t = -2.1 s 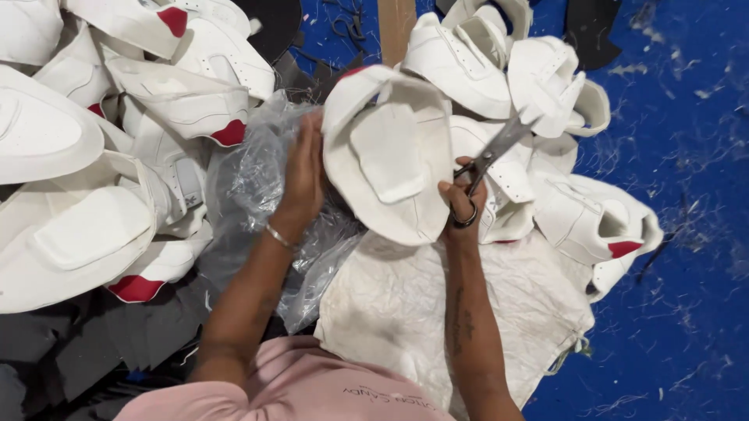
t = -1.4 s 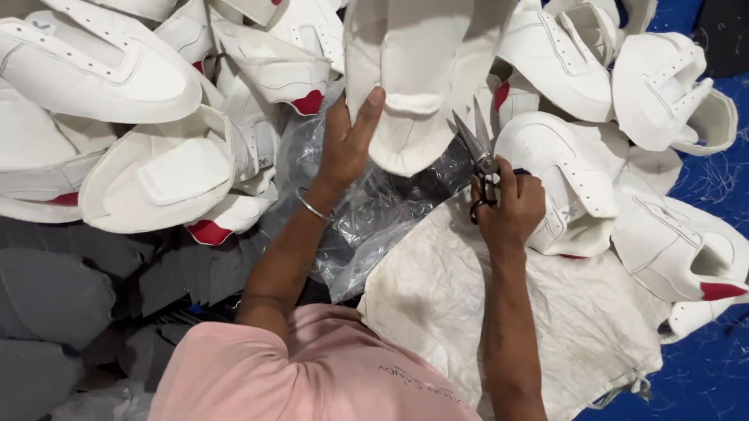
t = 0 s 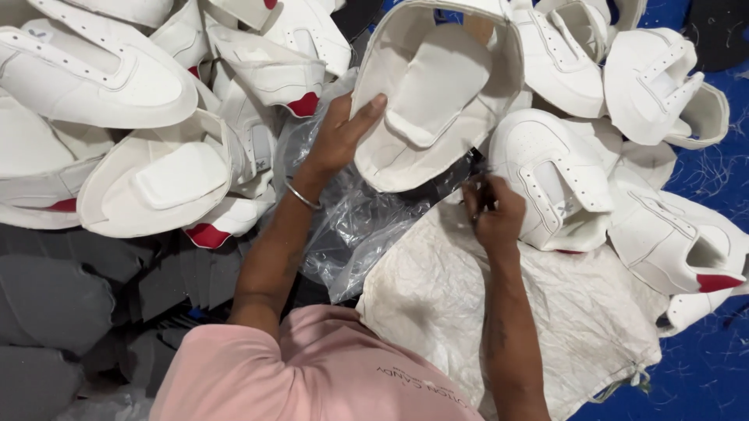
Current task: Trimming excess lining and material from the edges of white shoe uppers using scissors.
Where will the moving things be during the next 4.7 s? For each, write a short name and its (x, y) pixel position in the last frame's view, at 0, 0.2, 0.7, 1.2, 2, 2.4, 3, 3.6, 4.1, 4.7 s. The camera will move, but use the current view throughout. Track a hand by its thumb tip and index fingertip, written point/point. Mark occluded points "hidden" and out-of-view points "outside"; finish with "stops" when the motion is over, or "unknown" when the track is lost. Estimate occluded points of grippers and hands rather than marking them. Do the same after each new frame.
large metal scissors: (483, 175) (542, 168) (555, 172) (457, 187) (514, 219) (521, 218) (517, 221) (534, 205) (563, 187) (554, 179)
white shoe upper: (435, 94) (479, 111) (515, 120) (486, 92) (510, 139) (520, 139) (513, 138) (508, 145) (513, 139) (493, 140)
left hand: (384, 100)/(397, 99) (421, 128)/(427, 132) (455, 153)/(456, 134) (427, 108)/(422, 108) (447, 149)/(448, 139) (468, 178)/(466, 163) (419, 140)/(406, 112) (474, 197)/(468, 195) (468, 206)/(467, 189) (422, 202)/(421, 206)
right hand: (461, 188)/(473, 178) (504, 178)/(511, 165) (497, 178)/(515, 149) (467, 225)/(437, 202) (498, 192)/(521, 160) (507, 188)/(518, 161) (504, 188)/(514, 164) (511, 192)/(518, 175) (514, 193)/(537, 169) (510, 185)/(532, 163)

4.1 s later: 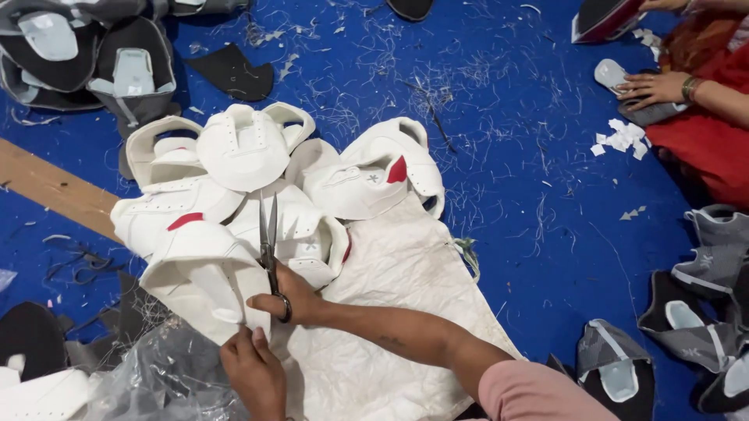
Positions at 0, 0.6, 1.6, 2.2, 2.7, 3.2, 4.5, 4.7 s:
large metal scissors: (269, 257) (264, 257) (211, 327) (254, 259) (234, 296) (225, 330) (232, 261) (237, 259)
white shoe upper: (208, 281) (198, 300) (78, 367) (203, 386) (245, 373) outside (201, 351) (210, 338)
left hand: (258, 336)/(242, 329) (247, 367)/(253, 365) outside/(105, 401) (172, 413)/(179, 416) (218, 361)/(191, 342) (213, 354)/(196, 336) (125, 403)/(132, 393) (153, 378)/(130, 368)
right hand: (251, 304)/(247, 270) (246, 300)/(244, 267) (234, 329)/(210, 315) (236, 300)/(241, 270) (234, 334)/(231, 319) (220, 344)/(217, 317) (226, 303)/(215, 277) (232, 302)/(227, 282)

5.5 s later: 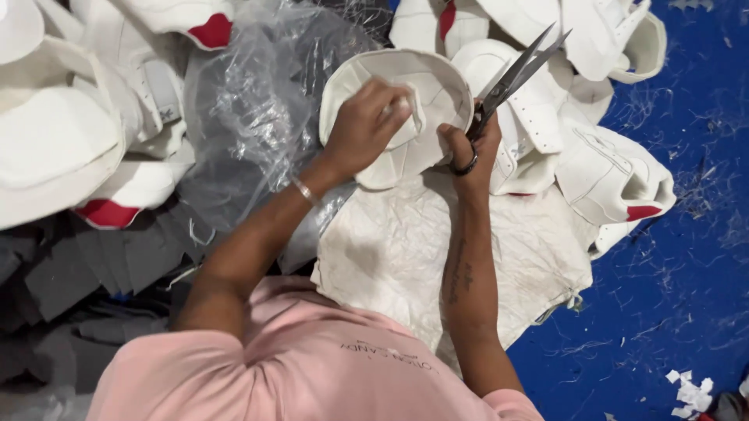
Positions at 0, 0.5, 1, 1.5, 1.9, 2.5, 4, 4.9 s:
large metal scissors: (491, 102) (492, 101) (493, 104) (490, 102) (483, 100) (481, 112) (416, 214) (434, 195)
white shoe upper: (398, 117) (397, 110) (393, 111) (394, 110) (393, 117) (392, 120) (422, 132) (416, 134)
left hand: (414, 116)/(413, 108) (406, 152)/(396, 165) (432, 131)/(424, 128) (410, 124)/(432, 93) (411, 137)/(418, 128) (408, 137)/(425, 119) (433, 130)/(426, 134) (373, 25)/(366, 3)
right hand: (448, 127)/(461, 101) (451, 124)/(463, 97) (456, 128)/(463, 97) (452, 128)/(463, 105) (451, 129)/(459, 100) (455, 134)/(455, 123) (409, 231)/(399, 224) (413, 204)/(416, 196)

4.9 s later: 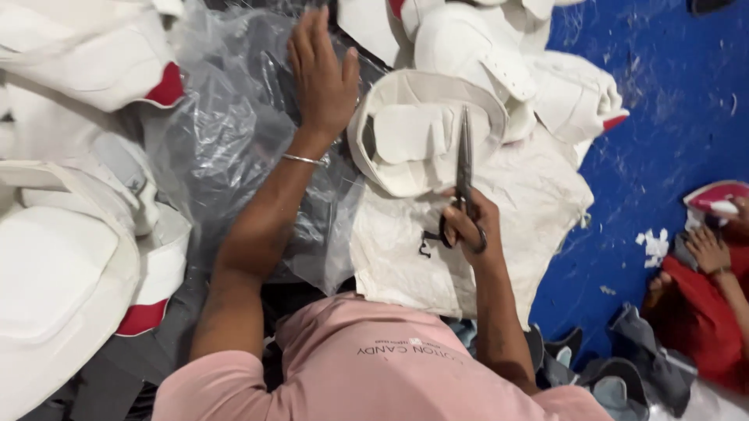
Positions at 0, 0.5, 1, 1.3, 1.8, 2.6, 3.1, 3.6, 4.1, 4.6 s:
large metal scissors: (463, 187) (530, 191) (569, 160) (518, 172) (505, 188) (463, 225) (466, 235) (467, 229) (462, 208) (476, 229)
white shoe upper: (424, 132) (460, 115) (495, 120) (435, 139) (439, 177) (437, 177) (433, 181) (434, 181) (433, 179) (435, 191)
left hand: (355, 37)/(338, 14) (432, 136)/(410, 90) (409, 120)/(401, 99) (421, 106)/(416, 75) (448, 184)/(449, 156) (448, 175)/(442, 169) (440, 166)/(449, 157) (451, 152)/(442, 152) (454, 155)/(447, 152) (428, 153)/(408, 151)
right hand: (448, 203)/(443, 192) (498, 202)/(506, 173) (514, 196)/(538, 152) (487, 193)/(491, 167) (470, 201)/(475, 186) (486, 241)/(456, 247) (488, 251)/(456, 261) (491, 244)/(458, 255) (486, 217)/(458, 230) (469, 253)/(457, 248)

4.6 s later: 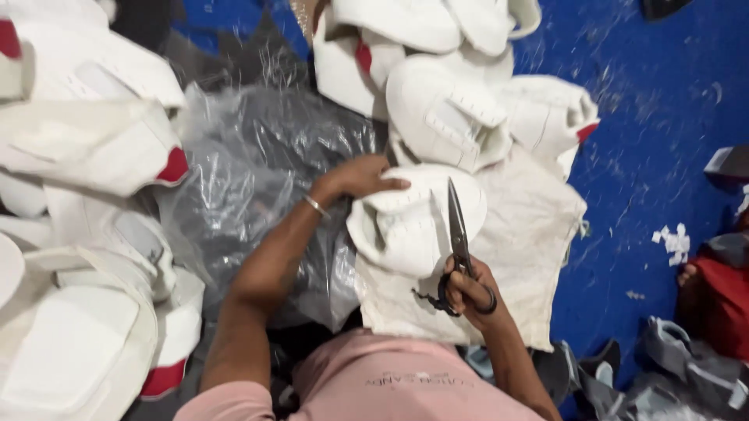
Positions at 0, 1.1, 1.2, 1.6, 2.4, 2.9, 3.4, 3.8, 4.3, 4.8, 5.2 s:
large metal scissors: (460, 248) (538, 168) (529, 163) (498, 175) (459, 193) (458, 195) (390, 89) (420, 88) (485, 81) (456, 96) (431, 137)
white shoe upper: (418, 219) (457, 149) (453, 152) (348, 84) outside outside stops
white shoe upper: (398, 21) (398, 21) (398, 21) (398, 21) (398, 21) (398, 21) (398, 21) (398, 21) (398, 21) outside outside
white shoe upper: (482, 23) (482, 23) (482, 23) (482, 23) (482, 23) (482, 23) (482, 23) (482, 23) (482, 23) (581, 26) outside
left hand: (404, 185)/(387, 187) (347, 101)/(359, 95) (361, 113)/(376, 106) (369, 121)/(370, 119) (208, 80)/(250, 65) (348, 139)/(335, 105) (337, 147)/(335, 129) (325, 138)/(323, 126) (354, 51)/outside outside outside
right hand: (457, 272)/(447, 269) (488, 187)/(501, 162) (481, 189)/(493, 161) (475, 182)/(476, 176) (440, 199)/(441, 193) (433, 209)/(436, 199) (371, 128)/(372, 98) (404, 105)/(399, 84) (467, 95)/(460, 69) (436, 128)/(431, 87) (462, 174)/(387, 137)

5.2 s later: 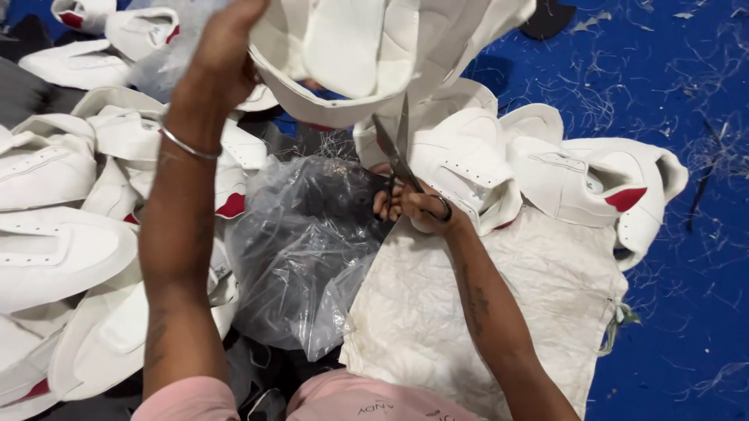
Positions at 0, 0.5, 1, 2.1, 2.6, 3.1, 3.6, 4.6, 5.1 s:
large metal scissors: (401, 167) (408, 153) (414, 148) (462, 129) (416, 159) (469, 229) (427, 293) (422, 294) (467, 256)
white shoe upper: (337, 53) (337, 151) (303, 145) (353, 152) (367, 227) (397, 240) (402, 232) (400, 238) (393, 226)
white shoe upper: (468, 35) (421, 89) (421, 89) (421, 89) (421, 89) (421, 89) hidden hidden hidden
left hand: (262, 0)/(287, 5) (282, 153)/(312, 148) (250, 150)/(271, 141) (350, 222)/(333, 192) (360, 290)/(352, 235) (402, 235)/(416, 222) (413, 233)/(409, 227) (390, 191)/(382, 180) (378, 207)/(380, 186)
right hand: (415, 196)/(376, 168) (399, 190)/(387, 150) (396, 189)/(399, 154) (439, 154)/(429, 129) (415, 208)/(406, 166) (448, 249)/(466, 225) (444, 307)/(421, 301) (419, 310)/(412, 302) (441, 274)/(459, 260)

